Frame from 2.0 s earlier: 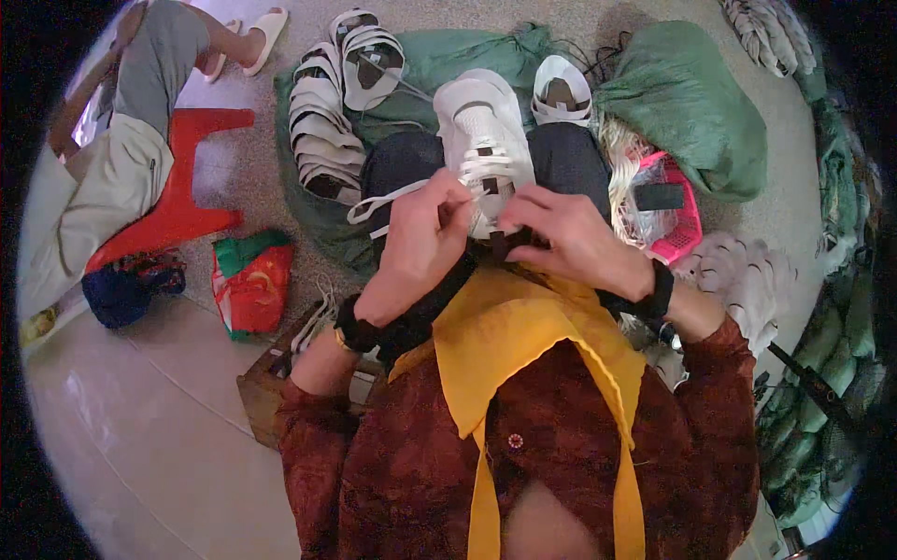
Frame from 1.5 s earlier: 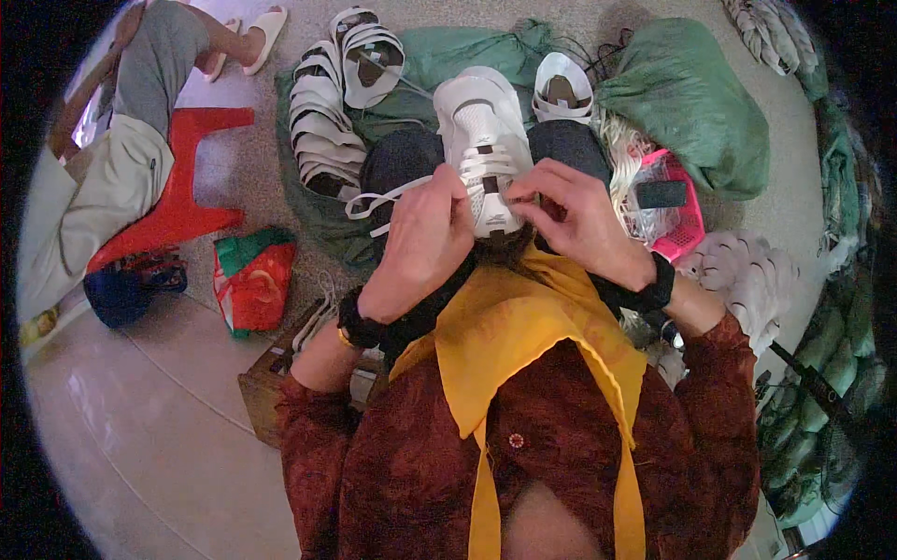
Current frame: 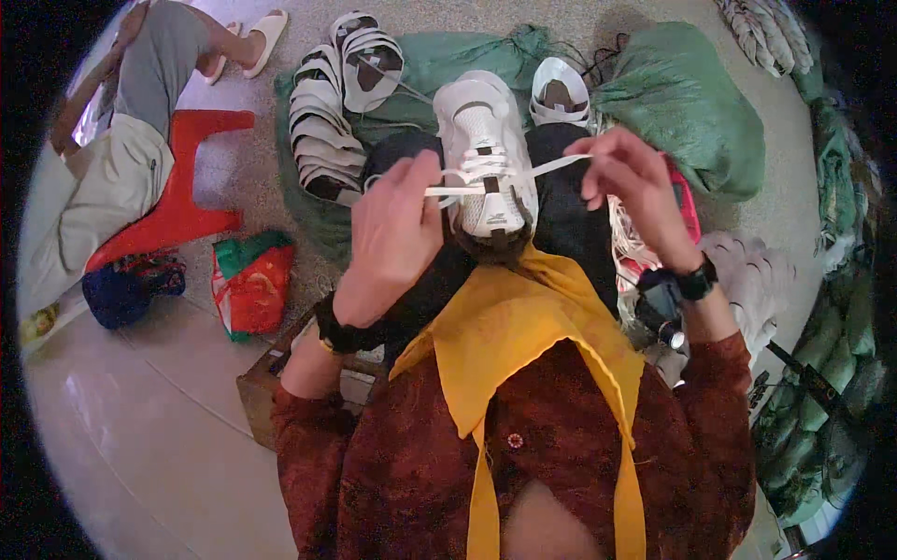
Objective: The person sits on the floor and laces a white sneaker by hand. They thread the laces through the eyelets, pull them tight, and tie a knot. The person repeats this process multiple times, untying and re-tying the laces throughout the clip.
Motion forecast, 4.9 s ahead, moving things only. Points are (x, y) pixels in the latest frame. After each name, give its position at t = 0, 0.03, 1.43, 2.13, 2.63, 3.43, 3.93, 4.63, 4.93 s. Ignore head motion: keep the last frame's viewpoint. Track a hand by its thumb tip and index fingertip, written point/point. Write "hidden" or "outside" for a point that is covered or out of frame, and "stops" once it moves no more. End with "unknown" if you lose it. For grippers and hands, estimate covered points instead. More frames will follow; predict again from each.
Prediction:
left hand: (431, 188)/(433, 177) (425, 186)/(427, 175) (420, 195)/(414, 194) (275, 251)/(269, 248) (233, 266)/(228, 265) (259, 158)/(254, 159) (441, 206)/(435, 208) (446, 194)/(445, 193) (448, 190)/(445, 190)
right hand: (586, 161)/(583, 166) (603, 152)/(599, 159) (553, 179)/(546, 169) (693, 195)/(689, 182) (721, 185)/(716, 177) (684, 104)/(664, 94) (539, 178)/(533, 170) (528, 187)/(535, 178) (535, 186)/(548, 177)

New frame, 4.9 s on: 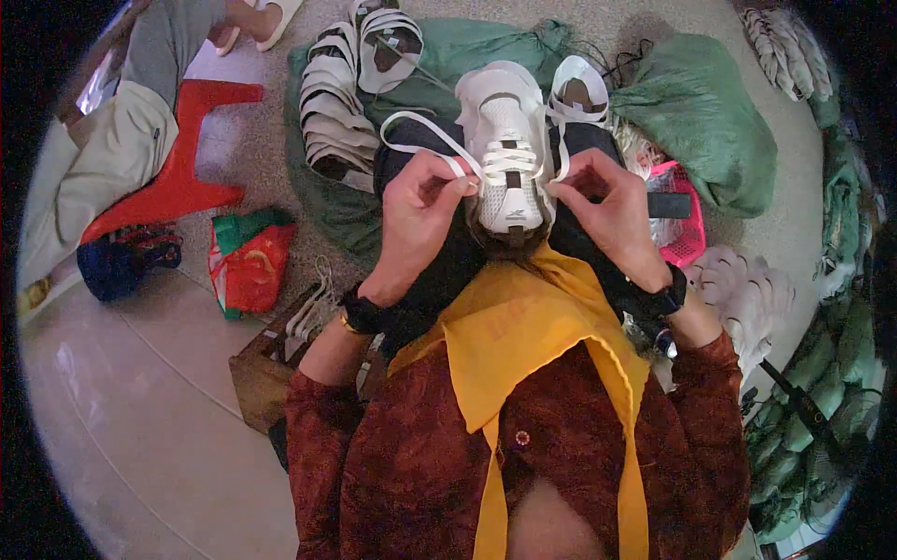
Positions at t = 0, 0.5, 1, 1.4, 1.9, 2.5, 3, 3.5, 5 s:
white sneaker upper: (506, 151) (506, 152) (505, 153) (506, 154) (504, 150) (504, 133) (508, 155) (516, 145) (507, 150)
white shoelace: (507, 165) (508, 165) (509, 164) (511, 164) (505, 162) (496, 151) (513, 178) (534, 175) (509, 173)
left hand: (465, 180)/(462, 180) (464, 185)/(458, 187) (470, 184)/(462, 184) (470, 184)/(460, 184) (476, 201)/(469, 185) (472, 197)/(467, 185) (471, 198)/(464, 196) (532, 215)/(524, 205) (454, 172)/(448, 172)
right hand: (554, 185)/(568, 178) (557, 190)/(571, 178) (551, 200)/(556, 181) (551, 209)/(544, 188) (533, 197)/(533, 186) (496, 190)/(496, 180) (691, 233)/(675, 237) (670, 211)/(636, 208) (558, 180)/(562, 163)

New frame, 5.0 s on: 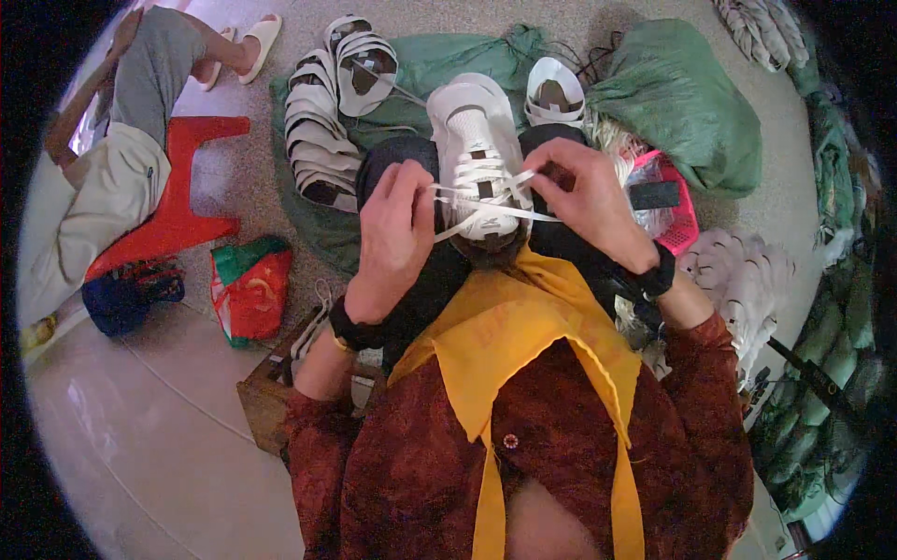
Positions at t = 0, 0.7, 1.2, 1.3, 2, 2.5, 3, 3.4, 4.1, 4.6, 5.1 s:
left hand: (430, 187)/(423, 188) (439, 206)/(431, 208) (425, 199)/(415, 197) (426, 202)/(413, 199) (398, 238)/(391, 237) (334, 264)/(331, 261) (311, 276)/(306, 273) (322, 173)/(319, 176) (430, 232)/(424, 229) (437, 229)/(432, 222) (435, 207)/(430, 205)
right hand: (532, 182)/(534, 166) (536, 188)/(536, 174) (557, 225)/(559, 211) (555, 225)/(554, 213) (582, 208)/(582, 198) (646, 211)/(643, 202) (637, 216)/(641, 213) (630, 124)/(622, 127) (536, 197)/(535, 189) (535, 202)/(536, 191) (548, 206)/(551, 197)

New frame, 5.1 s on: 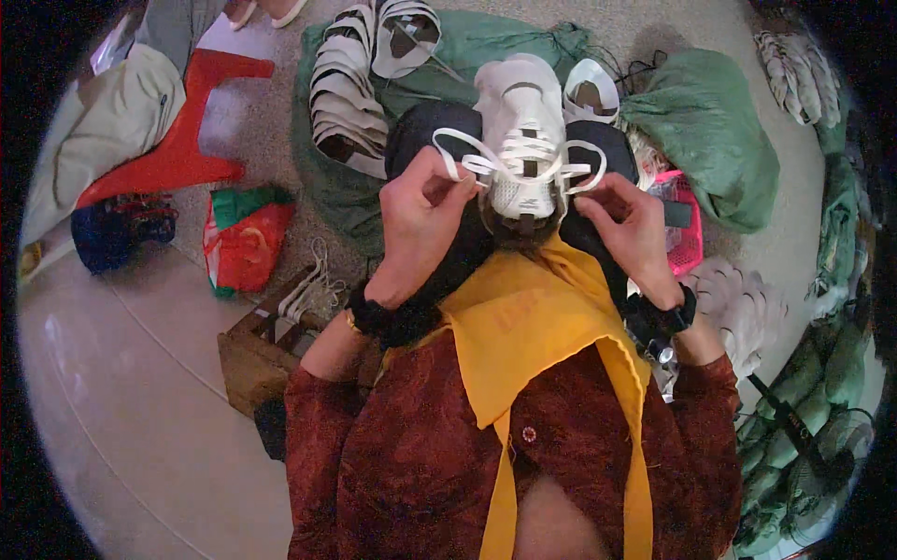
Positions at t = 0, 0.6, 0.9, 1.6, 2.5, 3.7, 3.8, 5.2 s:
white sneaker upper: (523, 146) (524, 144) (524, 144) (522, 143) (523, 127) (522, 144) (523, 145) (473, 135)
white shoelace: (527, 160) (530, 158) (528, 158) (529, 158) (526, 146) (527, 166) (528, 166) (425, 105)
left hand: (471, 177)/(465, 175) (472, 177)/(466, 177) (481, 176)/(475, 178) (492, 185)/(478, 177) (485, 184)/(463, 174) (439, 190)/(436, 186) (441, 192)/(437, 186) (451, 208)/(434, 189)
right hand: (580, 200)/(585, 192) (585, 209)/(593, 198) (569, 209)/(578, 189) (564, 211)/(558, 193) (501, 191)/(504, 183) (554, 257)/(557, 251) (551, 257)/(555, 251) (544, 232)/(536, 209)

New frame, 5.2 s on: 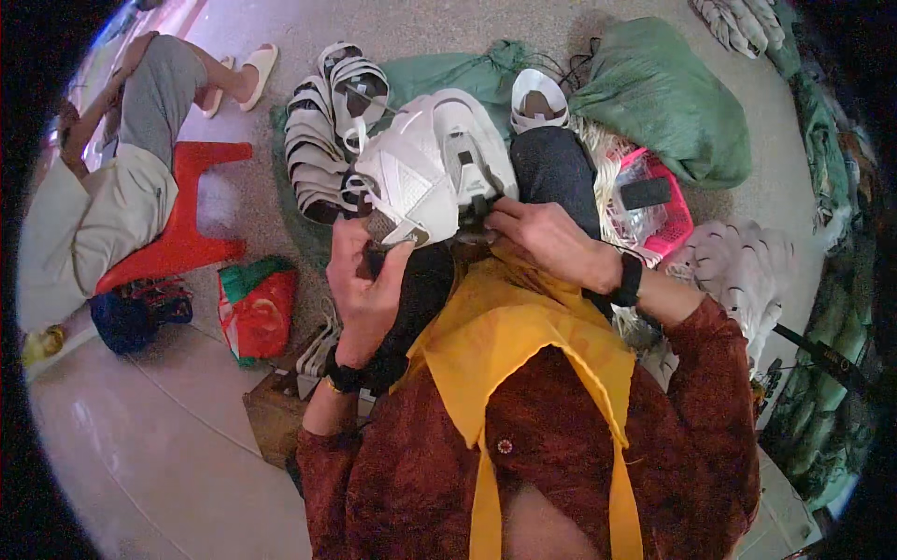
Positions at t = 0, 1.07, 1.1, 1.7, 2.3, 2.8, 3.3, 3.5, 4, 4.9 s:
white sneaker upper: (406, 175) (376, 150) (381, 152) (463, 156) hidden hidden hidden hidden hidden hidden
white shoelace: (360, 161) hidden hidden (433, 151) hidden hidden hidden hidden hidden hidden
white sneaker upper: (474, 157) (657, 126) (661, 115) (589, 104) (467, 165) (464, 166) (457, 177) (454, 180) (448, 182) (459, 174)
white shoelace: hidden hidden hidden hidden hidden hidden hidden hidden (601, 205) (646, 194)
left hand: (405, 241)/(386, 229) (365, 195)/(339, 185) (373, 197)/(346, 187) (485, 231)/(488, 211) (426, 221)/(412, 208) (435, 211)/(427, 195) (431, 213)/(425, 199) (425, 219)/(420, 203) (422, 227)/(408, 207) (425, 209)/(421, 194)
right hand: (507, 243)/(494, 224) (737, 140)/(717, 126) (740, 144)/(720, 129) (678, 141)/(665, 131) (507, 246)/(508, 219) (499, 252)/(479, 228) (617, 221)/(614, 215) (612, 217)/(611, 217) (600, 200)/(601, 203) (649, 185)/(640, 187)

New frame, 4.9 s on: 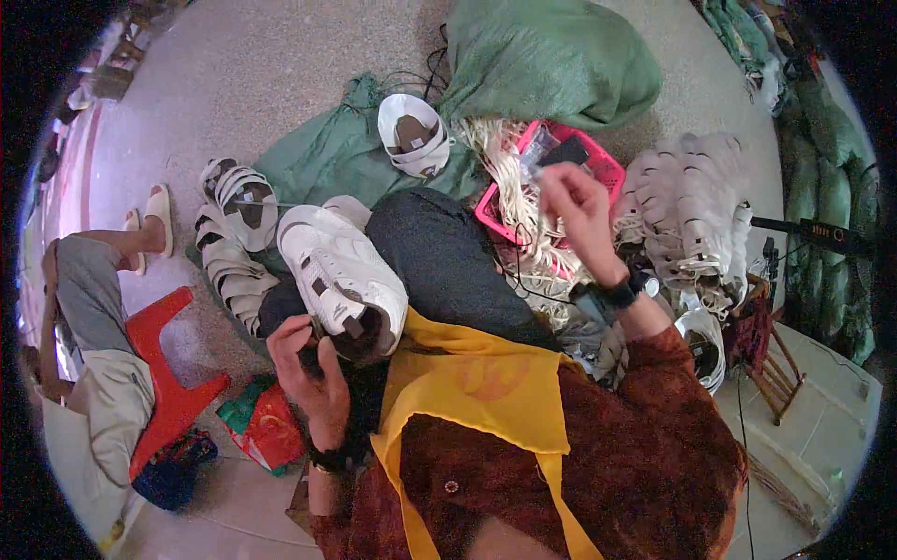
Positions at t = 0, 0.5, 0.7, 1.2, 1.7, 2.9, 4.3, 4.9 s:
white shoelace: (540, 196) (413, 301) (424, 274) (428, 252) (364, 310) (372, 296) (338, 258) (328, 265)
left hand: (324, 338)/(313, 328) (376, 342)/(370, 345) (339, 361)/(332, 367) (324, 363)/(318, 366) (351, 324)/(346, 326) (351, 327)/(338, 329) (331, 266)/(316, 275) (321, 281)/(312, 281)
right hand: (539, 185)/(531, 191) (462, 283)/(456, 273) (544, 167)/(539, 165) (579, 124)/(584, 125) (377, 286)/(357, 274) (389, 295)/(388, 289) (345, 249)/(349, 242) (340, 261)/(341, 253)

